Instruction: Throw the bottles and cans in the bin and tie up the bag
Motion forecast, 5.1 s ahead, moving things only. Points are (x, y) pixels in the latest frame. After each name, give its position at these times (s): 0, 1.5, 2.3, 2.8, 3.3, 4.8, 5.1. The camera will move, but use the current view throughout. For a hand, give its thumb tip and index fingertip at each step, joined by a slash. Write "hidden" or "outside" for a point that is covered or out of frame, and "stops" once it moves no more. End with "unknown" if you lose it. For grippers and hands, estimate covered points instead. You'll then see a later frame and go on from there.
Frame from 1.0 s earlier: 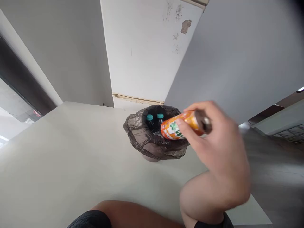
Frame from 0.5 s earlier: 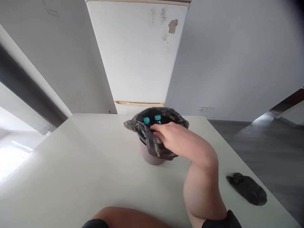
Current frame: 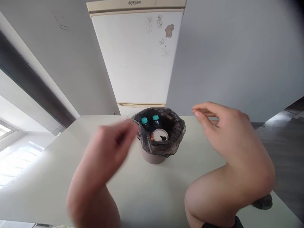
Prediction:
black trash bag with bottles and cans: (157, 133) (154, 136) (157, 134) (155, 120) (155, 123) (156, 132) (155, 132)
left hand: (130, 132)/(131, 138) (127, 129)/(128, 123) (117, 105)/(119, 106) (108, 108)/(111, 110) (122, 135)/(126, 125) (159, 127)/(165, 130) (152, 118)/(155, 116)
right hand: (198, 115)/(192, 114) (183, 124)/(186, 128) (183, 122)/(181, 106) (212, 95)/(211, 95) (187, 122)/(185, 113) (157, 132)/(153, 139) (156, 125)/(156, 125)

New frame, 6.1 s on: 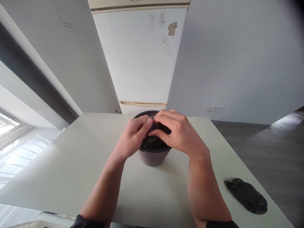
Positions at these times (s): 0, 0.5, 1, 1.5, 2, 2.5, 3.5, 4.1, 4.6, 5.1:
black trash bag with bottles and cans: (154, 136) (152, 135) (148, 132) (154, 131) (149, 133) (147, 125) outside hidden hidden hidden
empty black trash bag: (247, 196) (247, 196) (247, 196) (247, 196) (247, 196) (247, 196) hidden hidden hidden (277, 216)
left hand: (154, 119)/(144, 134) (153, 117)/(145, 132) (146, 115)/(144, 127) (130, 113)/(131, 110) (146, 116)/(141, 112) (132, 104)/(140, 105) unknown
right hand: (152, 129)/(155, 130) (148, 130)/(148, 129) (155, 128)/(160, 140) (175, 121)/(184, 131) (157, 130)/(152, 126) (167, 116)/(160, 114) unknown

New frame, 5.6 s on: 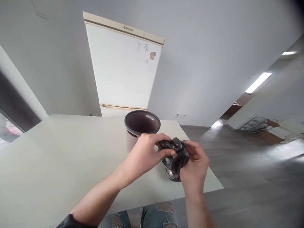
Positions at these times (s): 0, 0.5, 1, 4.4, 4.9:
empty black trash bag: (176, 154) (187, 151) (162, 149) hidden (140, 121)
left hand: (173, 149)/(174, 141) (143, 115)/(145, 125) (150, 121)/(153, 129) unknown
right hand: (178, 147)/(183, 142) (185, 136)/(181, 137) (181, 142)/(175, 141) unknown

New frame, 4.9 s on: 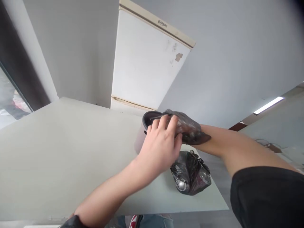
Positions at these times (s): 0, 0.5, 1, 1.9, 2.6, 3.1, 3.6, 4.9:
black trash bag with bottles and cans: (191, 173) (191, 173) (191, 173) (191, 173) (191, 173) (191, 173) (191, 173) (176, 170)
empty black trash bag: (184, 128) (155, 127) (156, 119) (167, 123) (160, 131) (157, 130) (160, 128) (189, 126)
small mauve waste bin: (146, 130) (146, 130) (146, 130) (146, 130) (146, 130) (146, 130) (157, 137) (182, 131)
left hand: (179, 137)/(183, 122) (134, 132)/(139, 134) (152, 116)/(153, 117) (154, 129)/(155, 134) (144, 148)/(148, 150) (140, 117)/(142, 120) unknown

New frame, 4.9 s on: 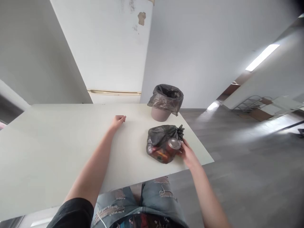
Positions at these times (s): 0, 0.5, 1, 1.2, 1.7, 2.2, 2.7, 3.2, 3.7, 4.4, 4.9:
black trash bag with bottles and cans: (164, 143) (125, 127) (123, 122) (121, 122) (125, 123) (124, 123) (122, 124) (124, 126) (121, 127) (130, 128) (132, 124)
left hand: (127, 117)/(124, 122) (124, 125)/(127, 122) (102, 122)/(107, 118) (94, 122)/(98, 118) (123, 125)/(122, 123) (120, 123)/(121, 126) (110, 120)/(113, 123) (113, 120)/(114, 124) (88, 115)/(93, 122) (107, 121)/(108, 119) (118, 124)/(118, 124)
right hand: (179, 140)/(178, 139) (130, 139)/(130, 138) (139, 129)/(145, 133) (143, 128)/(144, 130) (136, 130)/(134, 130) (137, 130)/(137, 132) (133, 133)/(131, 132) (132, 135)/(129, 132) (148, 127)/(148, 132) (137, 138)/(139, 137) (141, 129)/(138, 129)

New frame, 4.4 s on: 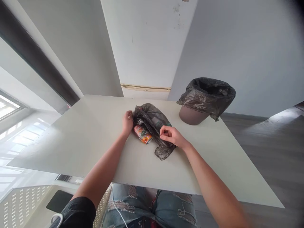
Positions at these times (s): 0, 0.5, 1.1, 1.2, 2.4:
orange drink can: (143, 134) (143, 134) (143, 134) (143, 134) (128, 129)
black trash bag with bottles and cans: (153, 125) (156, 121) (154, 119) (156, 120) (159, 123)
left hand: (132, 114)/(133, 113) (141, 119)/(141, 118) (139, 115)/(138, 115) (140, 115)/(139, 115) (141, 117)/(143, 118)
right hand: (160, 137)/(162, 137) (165, 129)/(162, 128) (168, 127)/(164, 121) (164, 129)/(159, 126) (136, 132)/(140, 120)

